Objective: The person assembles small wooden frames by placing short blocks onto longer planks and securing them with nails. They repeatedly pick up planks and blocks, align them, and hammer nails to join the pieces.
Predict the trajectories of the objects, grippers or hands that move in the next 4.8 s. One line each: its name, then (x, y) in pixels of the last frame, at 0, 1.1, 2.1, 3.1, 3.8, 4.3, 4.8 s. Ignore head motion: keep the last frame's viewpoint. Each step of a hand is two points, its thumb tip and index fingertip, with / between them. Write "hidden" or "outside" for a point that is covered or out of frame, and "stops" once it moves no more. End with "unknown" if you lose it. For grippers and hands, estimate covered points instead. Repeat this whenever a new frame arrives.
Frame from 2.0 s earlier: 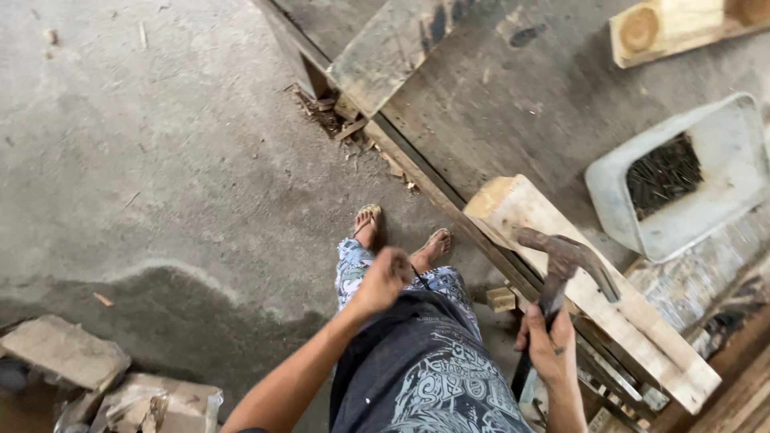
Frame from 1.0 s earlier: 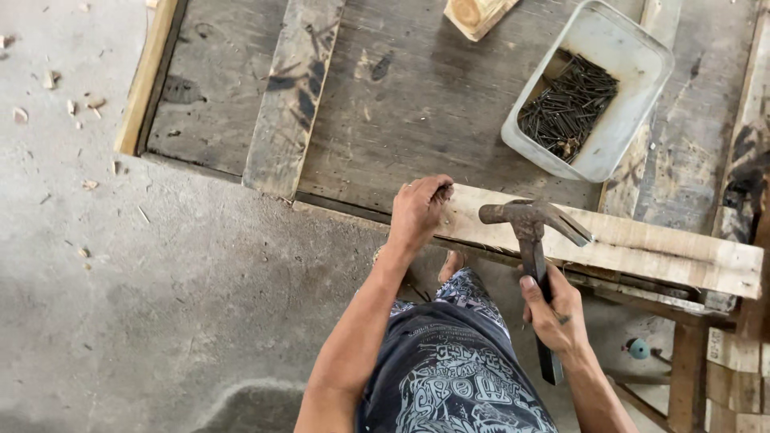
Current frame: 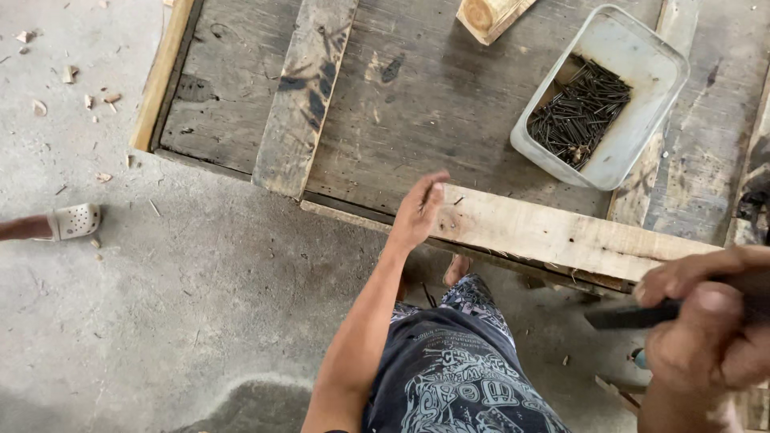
claw hammer: (710, 303) (723, 329) (541, 242) (521, 237) (548, 343) (592, 373) (641, 388)
pale cracked wooden plank: (584, 243) (603, 237) (610, 231) (622, 215) (610, 219) (577, 211) (564, 251)
nail: (425, 197) (427, 194) (428, 193) (438, 189) hidden hidden hidden
left hand: (440, 189)/(439, 175) (440, 183)/(446, 179) (444, 177)/(452, 176) (448, 180)/(453, 177) (560, 252)/(570, 193) (504, 235)/(534, 176) (480, 255)/(516, 205)
right hand: (672, 268)/(663, 248) (740, 320)/(718, 287) (526, 286)/(538, 287) (497, 272)/(508, 270) (531, 366)/(537, 365) (573, 393)/(582, 395) (610, 397)/(618, 401)

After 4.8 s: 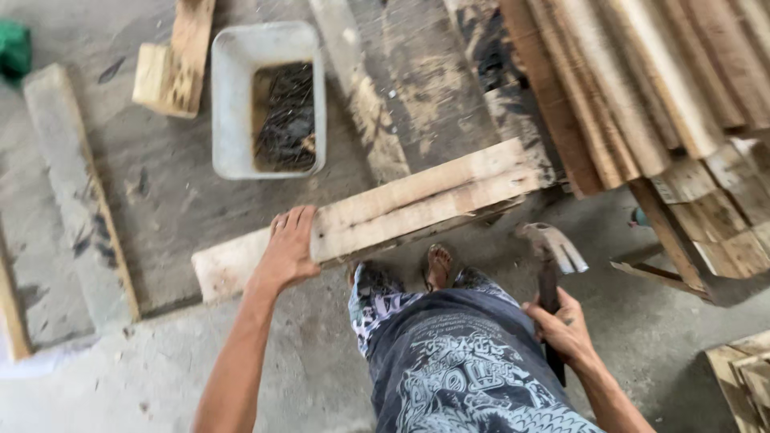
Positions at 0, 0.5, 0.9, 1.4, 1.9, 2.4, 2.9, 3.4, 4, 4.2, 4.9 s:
claw hammer: (549, 279) (542, 272) (541, 268) (538, 264) (560, 258) (560, 224) (543, 204) (543, 199) (563, 194) (562, 198) (559, 203)
left hand: (314, 268)/(311, 209) (359, 272)/(343, 197) (362, 272)/(354, 195) (357, 263)/(363, 189) (366, 269)/(365, 186) (397, 255)/(376, 174) (350, 260)/(344, 251) (307, 249)/(302, 249) (311, 243)/(304, 247) (308, 242)/(304, 242) (306, 247)/(298, 236)
right hand: (525, 305)/(535, 304) (522, 298)/(533, 300) (522, 297)/(532, 297) (519, 294)/(530, 294) (529, 282)/(541, 286) (525, 259)/(540, 260) (528, 239)/(538, 237) (530, 230)/(544, 229) (551, 225)/(563, 225) (548, 228)/(563, 230) (546, 235)/(561, 240)

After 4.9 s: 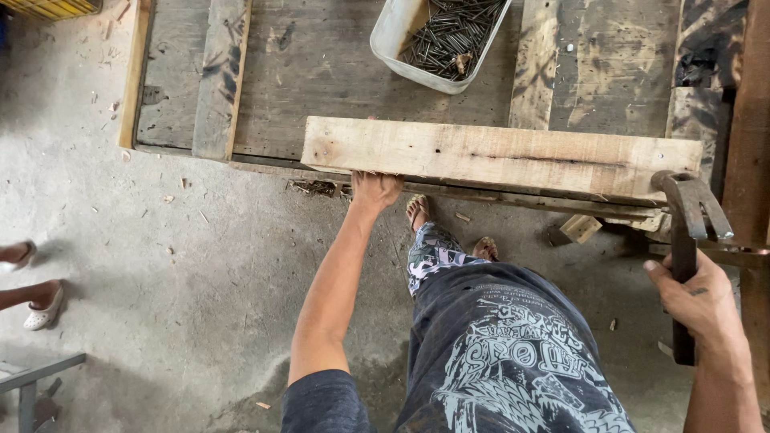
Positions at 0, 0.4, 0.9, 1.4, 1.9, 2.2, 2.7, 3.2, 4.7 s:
claw hammer: (685, 241) (680, 244) (674, 249) (669, 250) (672, 248) (672, 246) (668, 250) (673, 247) (675, 246)
left hand: (398, 169)/(397, 156) (394, 165)/(396, 149) (475, 234)/(463, 202) (548, 195)/(545, 190) (557, 195)/(553, 187) (567, 206)/(555, 192) (448, 201)/(433, 173) (465, 197)/(450, 172) (562, 171)/(561, 147)
right hand: (649, 266)/(663, 278) (645, 266)/(660, 273) (641, 268)/(657, 274) (637, 268)/(653, 275) stops

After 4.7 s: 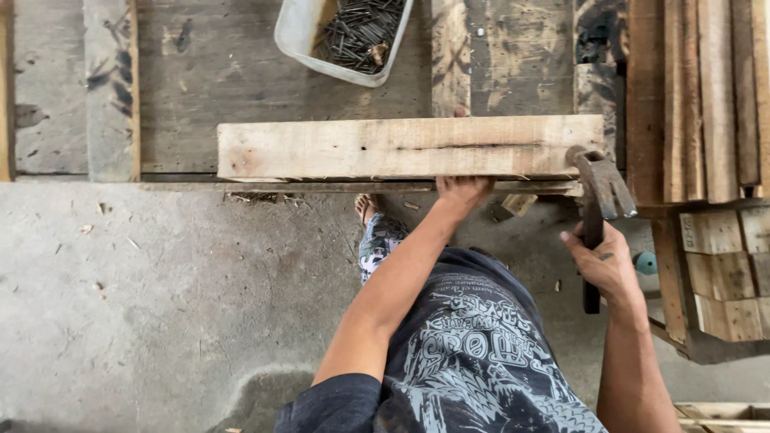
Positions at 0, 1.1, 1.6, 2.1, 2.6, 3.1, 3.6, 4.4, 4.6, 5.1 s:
claw hammer: (593, 213) (590, 211) (592, 209) (594, 208) (594, 208) (596, 206) (593, 209) (602, 209) (601, 209) (612, 220)
left hand: (487, 155)/(483, 131) (489, 159)/(483, 143) (488, 162)/(486, 151) (492, 166)/(489, 152) (494, 164)/(491, 154) (494, 157)/(486, 131) (493, 157)/(482, 115) (375, 218)/(366, 187) (341, 188)/(332, 174) (357, 200)/(351, 185)

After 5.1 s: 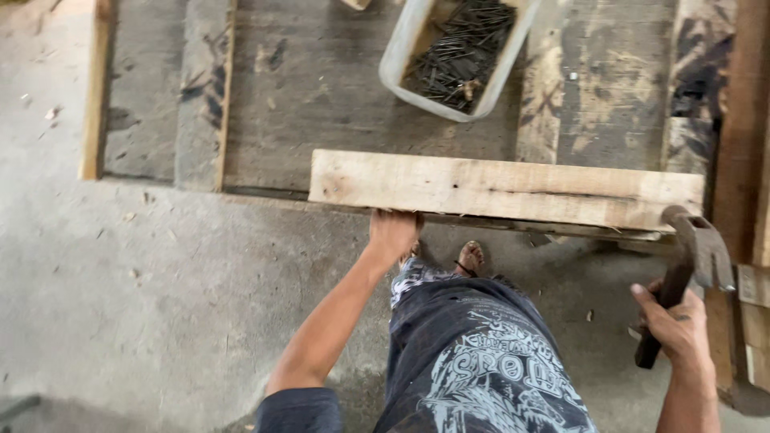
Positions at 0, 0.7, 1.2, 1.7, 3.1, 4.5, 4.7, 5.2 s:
claw hammer: (681, 271) (645, 280) (623, 270) (561, 236) (585, 249) (595, 246) (612, 254) (577, 238)
pale cracked wooden plank: (505, 190) (504, 195) (491, 193) (478, 191) (510, 198) (499, 186) stops
nail: hidden hidden hidden hidden (472, 244) (495, 189) (498, 191) (516, 192)
left hand: (421, 224)/(416, 208) (451, 226)/(486, 158) (434, 222)/(470, 158) (425, 219)/(462, 153) (470, 225)/(493, 150) (495, 190)/(491, 186) (495, 192)/(493, 187) (493, 198)/(500, 189)
right hand: (637, 289)/(647, 296) (607, 286)/(618, 294) (593, 281)/(604, 288) (552, 266)/(565, 265) (573, 273)/(590, 280) (573, 263)/(594, 265) (585, 266)/(607, 262) (555, 268)/(582, 247)

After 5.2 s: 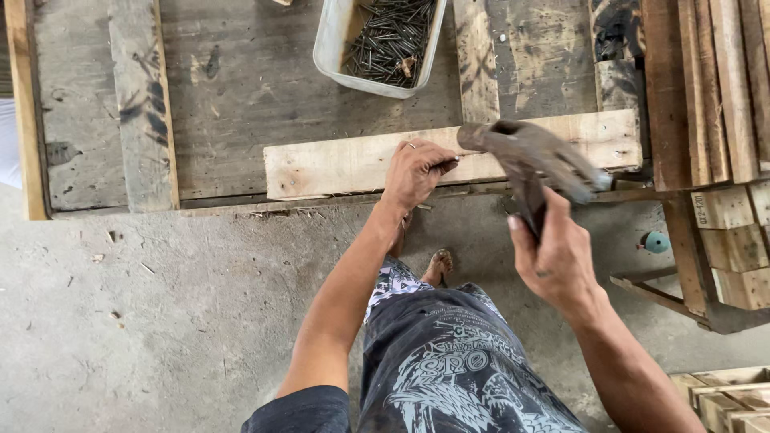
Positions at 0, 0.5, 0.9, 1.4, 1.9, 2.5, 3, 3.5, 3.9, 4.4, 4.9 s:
claw hammer: (527, 186) (544, 194) (560, 225) (557, 292) (548, 258) (515, 203) (556, 195) (683, 270) (654, 243) (563, 200) (568, 249)
pale cracked wooden plank: (455, 155) (455, 155) (455, 155) (451, 157) (451, 158) (449, 159) (450, 159) (452, 161) (452, 163) (453, 167) (452, 176)
nail: (464, 154) (464, 157) (449, 164) (449, 164) (449, 164) (449, 164) (449, 164) (449, 164) (449, 164) hidden hidden
left hand: (448, 167)/(454, 157) (453, 171)/(456, 163) (448, 182)/(447, 143) (417, 197)/(421, 130) (423, 196)/(423, 129) (426, 194)/(426, 130) (435, 200)/(430, 131) (441, 199)/(434, 131) (443, 197)/(438, 131) (445, 200)/(441, 133) (448, 208)/(446, 138)
right hand: (513, 219)/(534, 195) (518, 219)/(545, 194) (544, 246)/(552, 237) (545, 302)/(547, 303) (536, 280)/(544, 269) (511, 225)/(530, 213) (520, 239)/(523, 230) (552, 242)/(562, 229) (653, 277)/(666, 259) (518, 229)/(532, 235) (515, 245)/(529, 238)

